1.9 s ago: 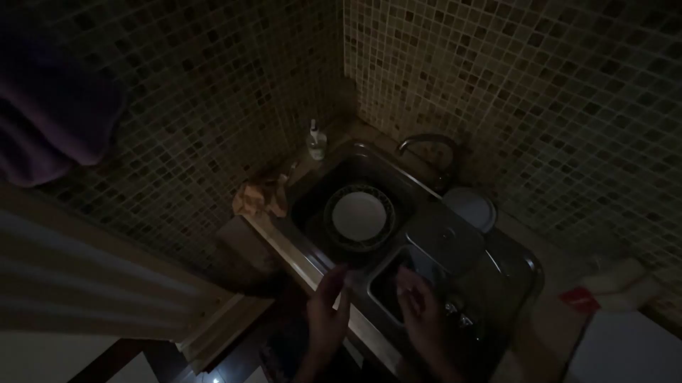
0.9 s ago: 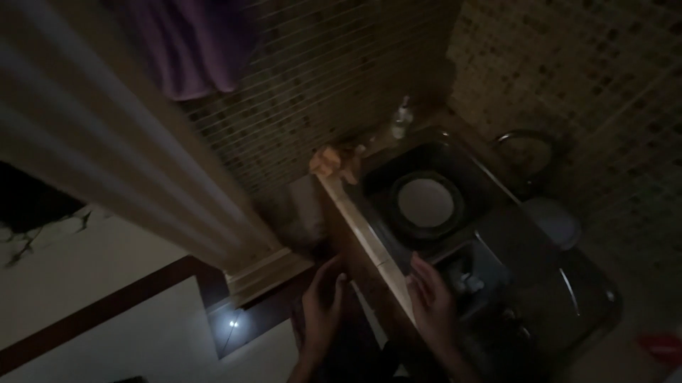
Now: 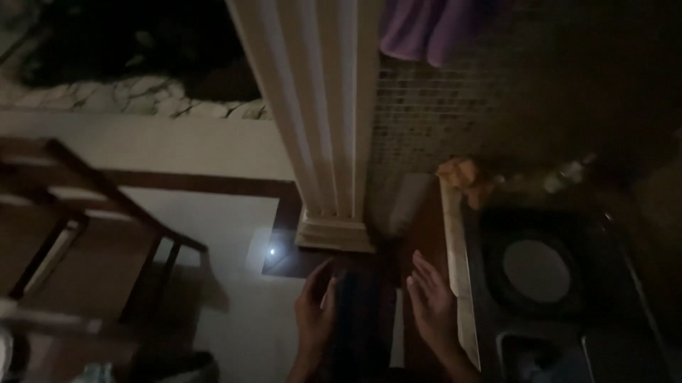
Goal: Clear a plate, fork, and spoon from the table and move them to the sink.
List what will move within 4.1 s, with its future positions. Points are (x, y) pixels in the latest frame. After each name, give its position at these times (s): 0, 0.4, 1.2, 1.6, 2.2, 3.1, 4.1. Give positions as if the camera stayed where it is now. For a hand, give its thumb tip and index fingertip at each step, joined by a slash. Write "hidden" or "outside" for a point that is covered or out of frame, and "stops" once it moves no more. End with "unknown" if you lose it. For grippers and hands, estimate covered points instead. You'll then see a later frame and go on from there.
left hand: (333, 280)/(328, 262) (291, 292)/(281, 275) outside/(106, 370) outside outside outside outside
right hand: (411, 276)/(415, 256) (366, 261)/(368, 240) (202, 308)/(199, 281) (113, 329)/(105, 306) outside outside outside

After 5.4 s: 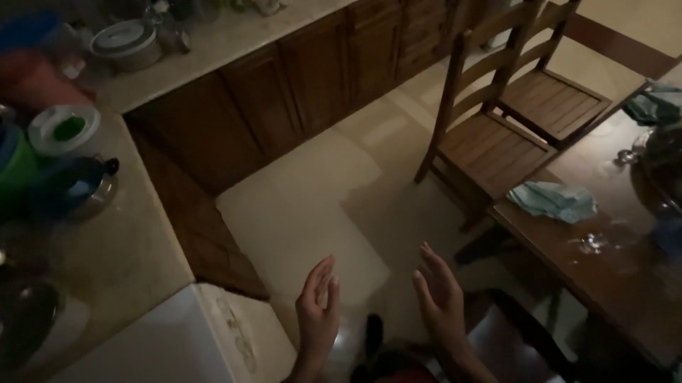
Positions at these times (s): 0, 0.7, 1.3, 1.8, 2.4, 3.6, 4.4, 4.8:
left hand: (334, 277)/(330, 258) (307, 212)/(306, 198) (279, 149)/(284, 144) (296, 81)/(303, 79) (312, 44)/(318, 43) outside outside outside
right hand: (417, 274)/(423, 250) (395, 213)/(403, 192) (348, 153)/(362, 137) (345, 96)/(358, 83) (358, 52)/(372, 42) outside outside outside

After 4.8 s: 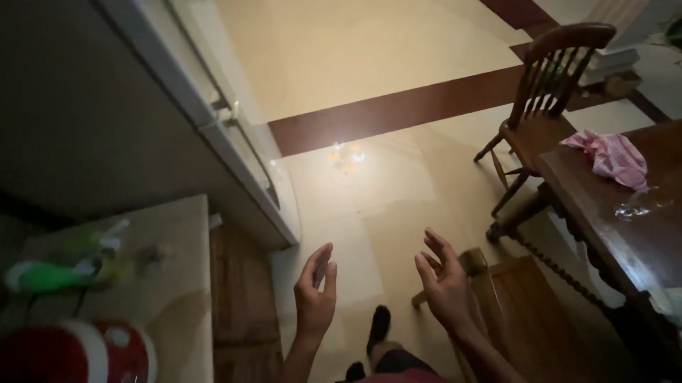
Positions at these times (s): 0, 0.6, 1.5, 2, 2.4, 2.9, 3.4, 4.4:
left hand: (332, 264)/(328, 246) (345, 148)/(344, 138) (378, 82)/(379, 77) (412, 51)/(414, 46) (429, 23)/(431, 19) outside outside outside
right hand: (419, 258)/(427, 231) (412, 148)/(421, 132) (427, 88)/(438, 83) (460, 63)/(471, 59) (470, 33)/(483, 28) (494, 12)/(505, 12) outside outside

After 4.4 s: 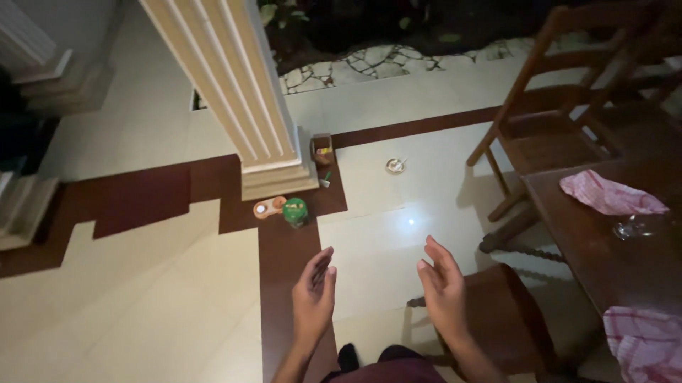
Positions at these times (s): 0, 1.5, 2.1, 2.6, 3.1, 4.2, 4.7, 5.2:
left hand: (332, 269)/(328, 251) (398, 81)/(402, 73) (439, 35)/(443, 31) (474, 9)/(479, 5) outside outside outside outside
right hand: (422, 264)/(429, 241) (449, 105)/(464, 95) (484, 57)/(497, 52) (517, 27)/(531, 23) outside outside outside outside

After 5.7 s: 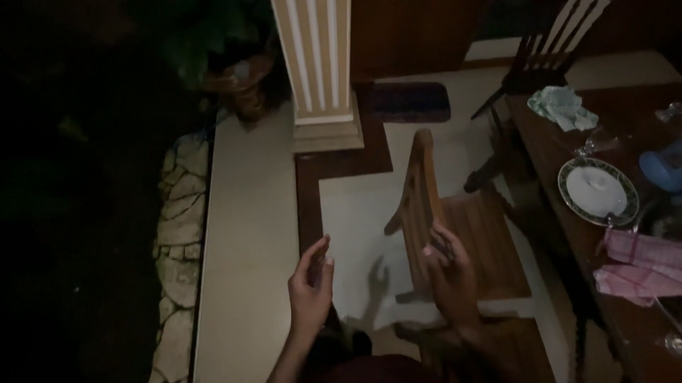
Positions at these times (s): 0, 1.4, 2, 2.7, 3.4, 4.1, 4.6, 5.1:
left hand: (330, 261)/(326, 239) (389, 59)/(392, 53) (457, 12)/(461, 17) outside outside outside/(587, 5) outside (610, 11)/(619, 16)
right hand: (428, 247)/(434, 224) (447, 72)/(461, 60) (496, 34)/(513, 29) (530, 14)/(548, 16) (561, 2)/(582, 5) (578, 16)/(596, 25) (604, 13)/(623, 19) (615, 22)/(633, 28)

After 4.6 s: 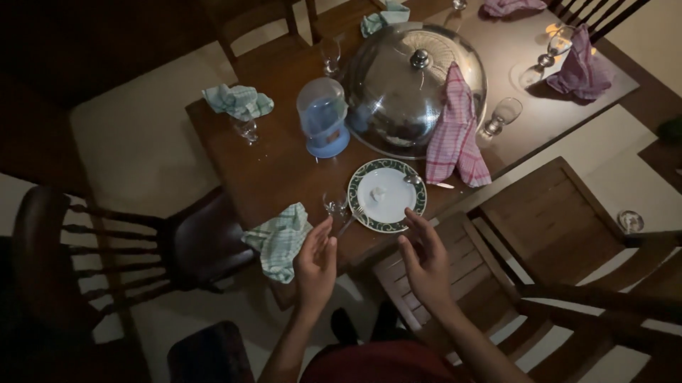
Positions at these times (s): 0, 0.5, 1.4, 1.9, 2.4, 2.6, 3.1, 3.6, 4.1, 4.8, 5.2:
silver metal fork: (347, 223) (347, 223) (347, 223) (346, 183) (346, 183) (353, 177) (361, 168) (356, 159) (354, 150) (339, 139) (339, 139)
left hand: (333, 239)/(328, 220) (335, 217)/(331, 202) (335, 196)/(333, 188) (328, 188)/(326, 180) (326, 189)/(324, 182) (327, 186)/(326, 179) (331, 174)/(330, 167) (334, 162)/(333, 152) (337, 156)/(335, 146) (340, 149)/(340, 141) (342, 148)/(341, 138)
right hand: (401, 240)/(409, 213) (397, 218)/(402, 194) (362, 200)/(364, 197) (338, 179)/(347, 182) (340, 178)/(344, 180) (345, 176)/(347, 177) (360, 168)/(359, 168) (356, 158)/(359, 157) (356, 153)/(358, 152) (370, 144)/(368, 138) (367, 143)/(365, 134)

